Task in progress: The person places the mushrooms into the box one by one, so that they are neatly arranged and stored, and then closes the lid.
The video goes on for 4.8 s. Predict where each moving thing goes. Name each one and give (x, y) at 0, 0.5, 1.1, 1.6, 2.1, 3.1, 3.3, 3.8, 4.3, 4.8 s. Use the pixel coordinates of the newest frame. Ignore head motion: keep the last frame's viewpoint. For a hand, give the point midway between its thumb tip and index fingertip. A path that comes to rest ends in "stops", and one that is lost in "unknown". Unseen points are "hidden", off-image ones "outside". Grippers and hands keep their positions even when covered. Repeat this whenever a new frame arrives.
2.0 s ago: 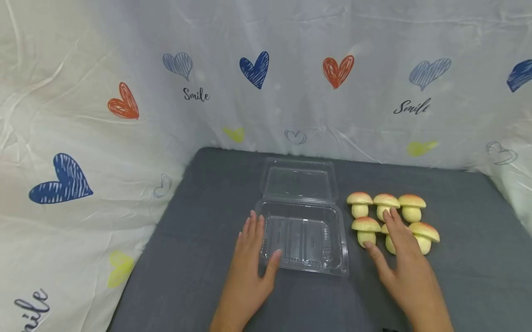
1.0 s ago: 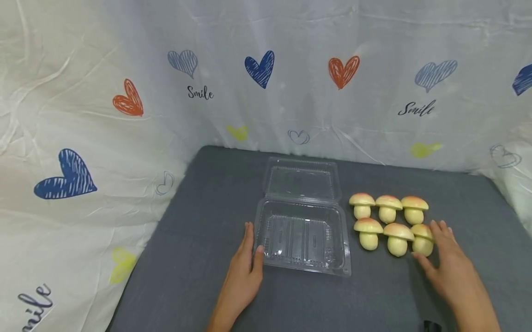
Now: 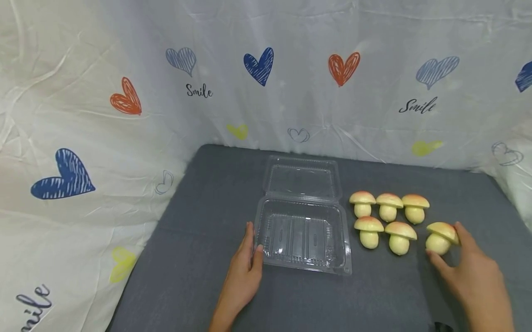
yellow toy mushroom with reddish cap: (441, 237) (429, 225) (391, 216) (359, 211) (336, 214) (310, 217) (306, 217) (299, 217) (291, 216) (286, 215)
right hand: (444, 237) (434, 227) (393, 220) (361, 217) (339, 217) (312, 221) (308, 220) (301, 219) (292, 218) (287, 218)

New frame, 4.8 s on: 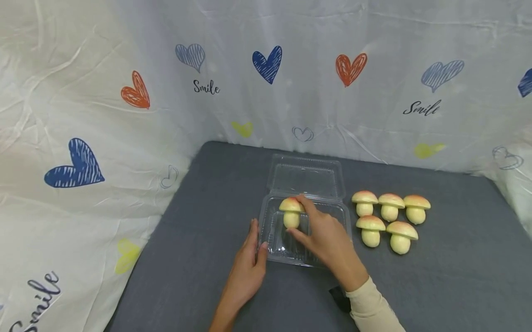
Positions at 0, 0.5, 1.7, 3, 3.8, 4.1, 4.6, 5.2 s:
yellow toy mushroom with reddish cap: (291, 212) (285, 214) stops
right hand: (291, 215) (285, 216) (279, 219) (278, 219) (290, 216) (308, 211) (340, 206) (380, 212)

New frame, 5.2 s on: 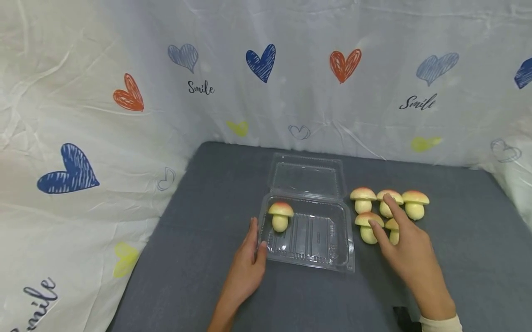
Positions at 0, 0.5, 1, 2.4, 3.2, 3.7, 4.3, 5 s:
yellow toy mushroom with reddish cap: (395, 231) (395, 231) (395, 231) (399, 231) (403, 226) (400, 221) (386, 215) (366, 212)
right hand: (378, 209) (395, 215) (403, 224) (399, 231) (404, 228) (402, 224) (389, 219) (368, 215)

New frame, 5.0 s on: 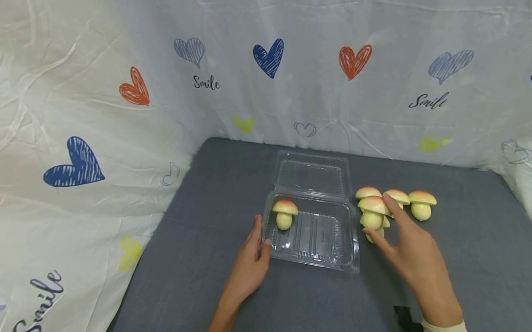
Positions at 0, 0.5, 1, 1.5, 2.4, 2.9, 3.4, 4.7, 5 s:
yellow toy mushroom with reddish cap: (373, 212) (359, 210) (342, 211) (334, 214) (322, 215) (319, 216) (314, 216) stops
right hand: (375, 215) (360, 214) (343, 215) (334, 216) (322, 217) (318, 218) (313, 218) (309, 220) (308, 220)

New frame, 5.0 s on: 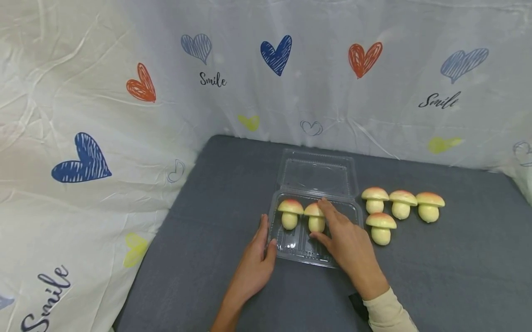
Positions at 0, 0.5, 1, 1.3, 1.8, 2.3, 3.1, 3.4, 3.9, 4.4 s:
right hand: (314, 220) (313, 221) (313, 222) (313, 222) (316, 221) (350, 212) (379, 224) (381, 228) stops

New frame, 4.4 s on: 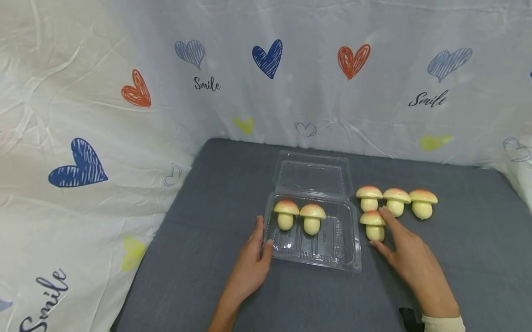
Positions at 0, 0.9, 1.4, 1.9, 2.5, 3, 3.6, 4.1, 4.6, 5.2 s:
yellow toy mushroom with reddish cap: (375, 225) (377, 223) (376, 219) (370, 214) (363, 212) (352, 212) (344, 215) (337, 214) (335, 214) (332, 215)
right hand: (375, 225) (378, 224) (379, 221) (374, 217) (365, 216) (355, 217) (347, 218) (340, 218) (336, 217) (334, 217)

